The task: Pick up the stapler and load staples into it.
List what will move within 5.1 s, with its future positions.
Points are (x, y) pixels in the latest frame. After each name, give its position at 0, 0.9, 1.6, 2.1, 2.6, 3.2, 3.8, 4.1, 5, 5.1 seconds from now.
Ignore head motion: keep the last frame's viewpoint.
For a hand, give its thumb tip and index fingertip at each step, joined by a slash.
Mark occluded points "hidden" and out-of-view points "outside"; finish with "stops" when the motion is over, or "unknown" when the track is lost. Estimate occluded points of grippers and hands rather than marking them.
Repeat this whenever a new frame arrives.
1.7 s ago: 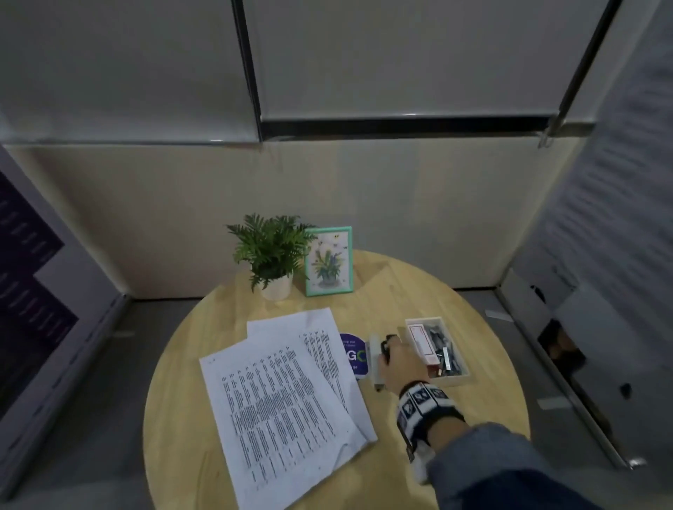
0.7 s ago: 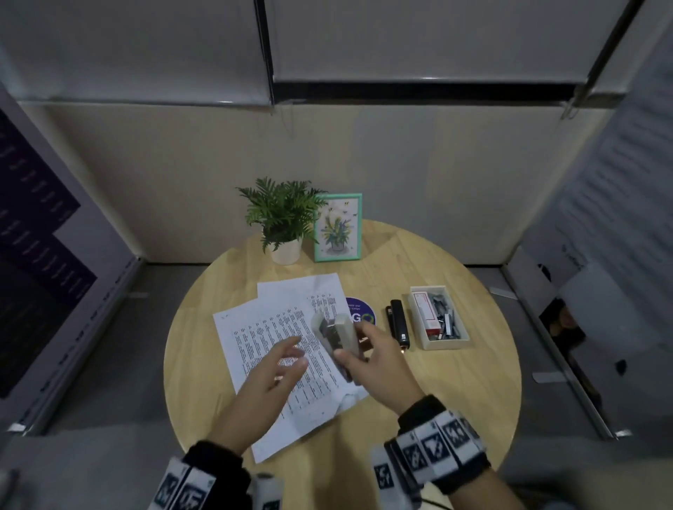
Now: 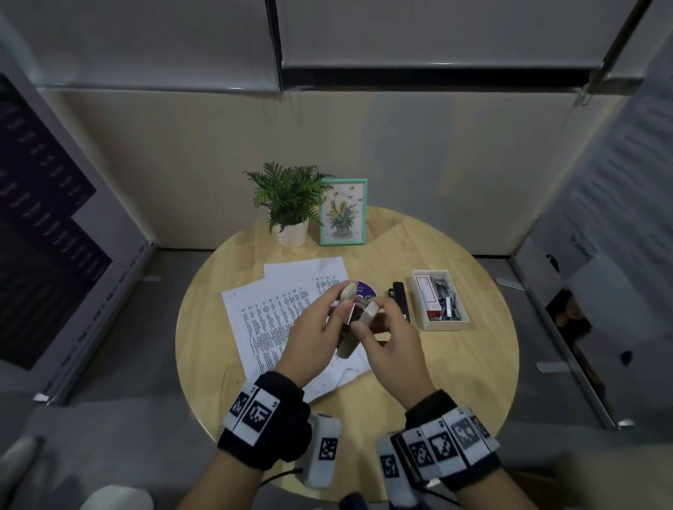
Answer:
light gray stapler: (353, 321) (307, 293) (327, 296) (358, 315) (355, 308) (357, 272) (349, 292) (352, 304) stops
strip of staples: hidden hidden hidden hidden hidden (389, 211) (360, 238) (357, 245) stops
left hand: (351, 299)/(359, 282) (280, 265)/(308, 270) (310, 247)/(332, 263) (345, 271)/(367, 290) (341, 265)/(363, 282) (352, 236)/(366, 247) (347, 247)/(361, 265) (346, 246)/(368, 271) (368, 263)/(367, 270) (369, 268)/(367, 271)
right hand: (355, 322)/(360, 310) (318, 318)/(335, 314) (447, 305)/(448, 305) (450, 288)/(448, 292) (450, 286)/(450, 292) (388, 198)/(380, 192) (360, 227)/(357, 216) (360, 236)/(358, 225) stops

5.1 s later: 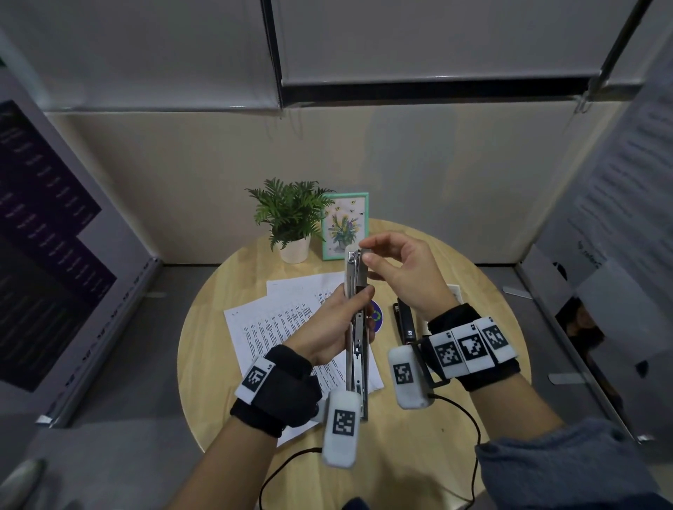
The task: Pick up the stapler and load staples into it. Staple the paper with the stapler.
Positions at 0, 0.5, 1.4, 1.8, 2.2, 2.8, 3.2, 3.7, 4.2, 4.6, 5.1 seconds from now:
light gray stapler: (356, 330) (356, 332) (365, 340) (362, 337) (317, 309) (353, 306) (377, 309) (349, 341) (338, 340) (331, 330) (387, 345)
printed paper sheets: (281, 347) (281, 347) (281, 347) (281, 347) (281, 347) (281, 347) (281, 347) (291, 356) (290, 358) (289, 346) (313, 336)
left hand: (372, 288)/(370, 290) (373, 288)/(373, 291) (376, 294)/(379, 301) (354, 281)/(383, 295) (296, 279)/(309, 282) (345, 293)/(373, 305) (348, 307)/(364, 318) (278, 386)/(278, 359) (279, 386)/(278, 358) (253, 346)/(240, 346) (270, 337)/(274, 326)
right hand: (364, 256)/(360, 246) (366, 255)/(362, 248) (368, 268)/(367, 255) (368, 263)/(371, 270) (347, 352)/(328, 294) (361, 266)/(340, 282) (377, 271)/(369, 293) (334, 341)/(349, 335) (330, 343)/(347, 339) (314, 339)/(317, 321) (364, 334)/(369, 328)

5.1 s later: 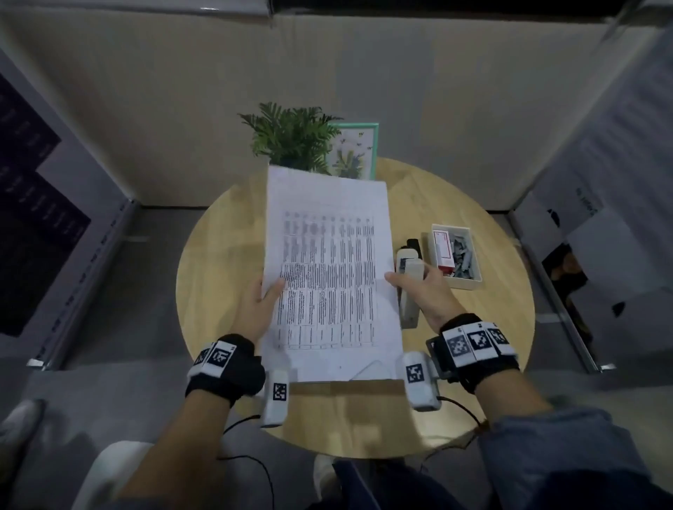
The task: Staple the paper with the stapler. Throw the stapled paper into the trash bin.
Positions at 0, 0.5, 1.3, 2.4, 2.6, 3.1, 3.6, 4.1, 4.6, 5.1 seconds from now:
light gray stapler: (409, 286) (413, 292) (406, 302) (405, 305) (404, 305) (424, 307) (384, 256) (389, 258) stops
printed paper sheets: (330, 278) (325, 277) (331, 276) (351, 284) (350, 287) (316, 253) (310, 232) (313, 236) (315, 229) (327, 303)
left hand: (282, 279)/(284, 267) (274, 274)/(281, 264) (275, 263)/(283, 250) (294, 258)/(303, 249) (294, 260)/(302, 250) (261, 254)/(268, 243) (258, 250)/(261, 237) (265, 252)/(266, 242) (349, 243)/(344, 254) (320, 256)/(339, 246)
right hand: (385, 275)/(390, 268) (386, 278)/(392, 275) (403, 261)/(394, 300) (415, 270)/(413, 308) (416, 273)/(412, 309) (403, 269)/(417, 284) (380, 251)/(390, 258) (376, 223)/(372, 227) (333, 268)/(332, 256) (345, 270)/(349, 232)

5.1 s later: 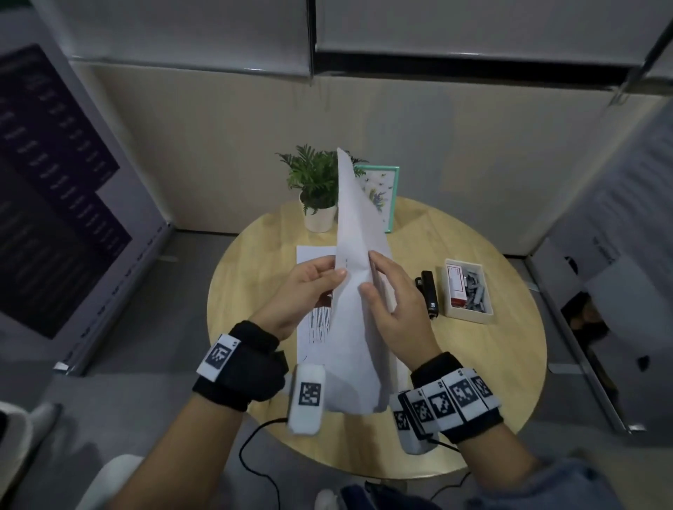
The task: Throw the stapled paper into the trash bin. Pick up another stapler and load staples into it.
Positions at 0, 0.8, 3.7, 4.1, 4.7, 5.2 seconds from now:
black stapler: (428, 293) (428, 293) (428, 293) (419, 291) (425, 279) (405, 260)
printed paper sheets: (355, 289) (349, 308) hidden hidden hidden hidden
left hand: (345, 269)/(361, 263) (350, 286)/(365, 276) unknown
right hand: (366, 283)/(370, 252) (364, 295)/(367, 268) unknown

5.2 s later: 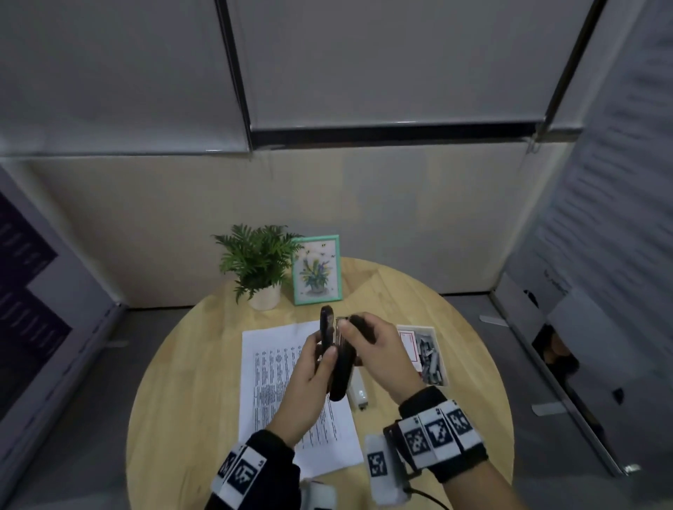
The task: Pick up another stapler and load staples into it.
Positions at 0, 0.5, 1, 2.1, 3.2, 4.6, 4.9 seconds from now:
black stapler: (340, 350) (284, 351) (293, 350) (312, 378) (324, 388) (321, 400) (321, 399)
left hand: (333, 345)/(341, 331) (245, 328)/(262, 321) (269, 309)/(293, 314) (301, 327)/(323, 335) (320, 345)/(343, 354) (314, 342)/(341, 356) (316, 339)/(341, 354)
right hand: (339, 322)/(337, 331) (320, 377)/(332, 365) (303, 414)/(325, 397) (430, 345)/(430, 348) (329, 326)/(324, 319) (323, 332)/(318, 325) (324, 330)/(318, 324)

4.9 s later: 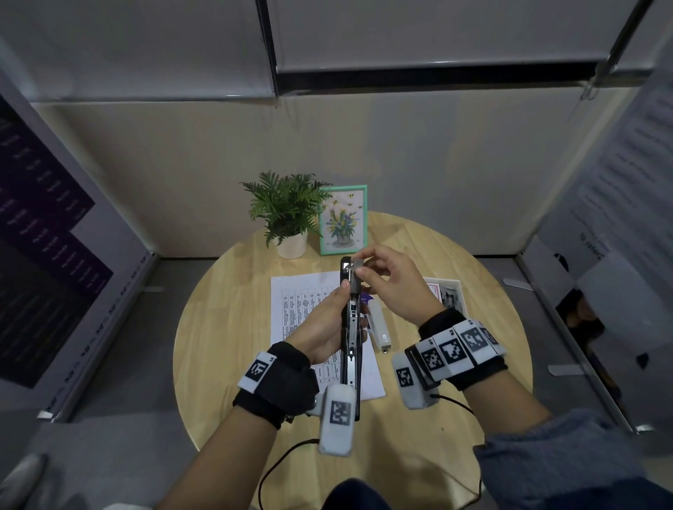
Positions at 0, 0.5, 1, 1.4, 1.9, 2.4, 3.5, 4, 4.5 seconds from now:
strip of staples: (356, 274) (356, 277) (356, 274) (357, 276) (356, 276) (356, 276) (370, 267) (369, 265) (368, 270)
right hand: (357, 269)/(352, 262) (353, 274)/(351, 263) (354, 272)/(350, 259) (354, 271)/(349, 257) (355, 270)/(349, 258) (352, 274)/(347, 259) (368, 254)/(361, 247) (370, 250)/(363, 244) (366, 256)/(360, 249)

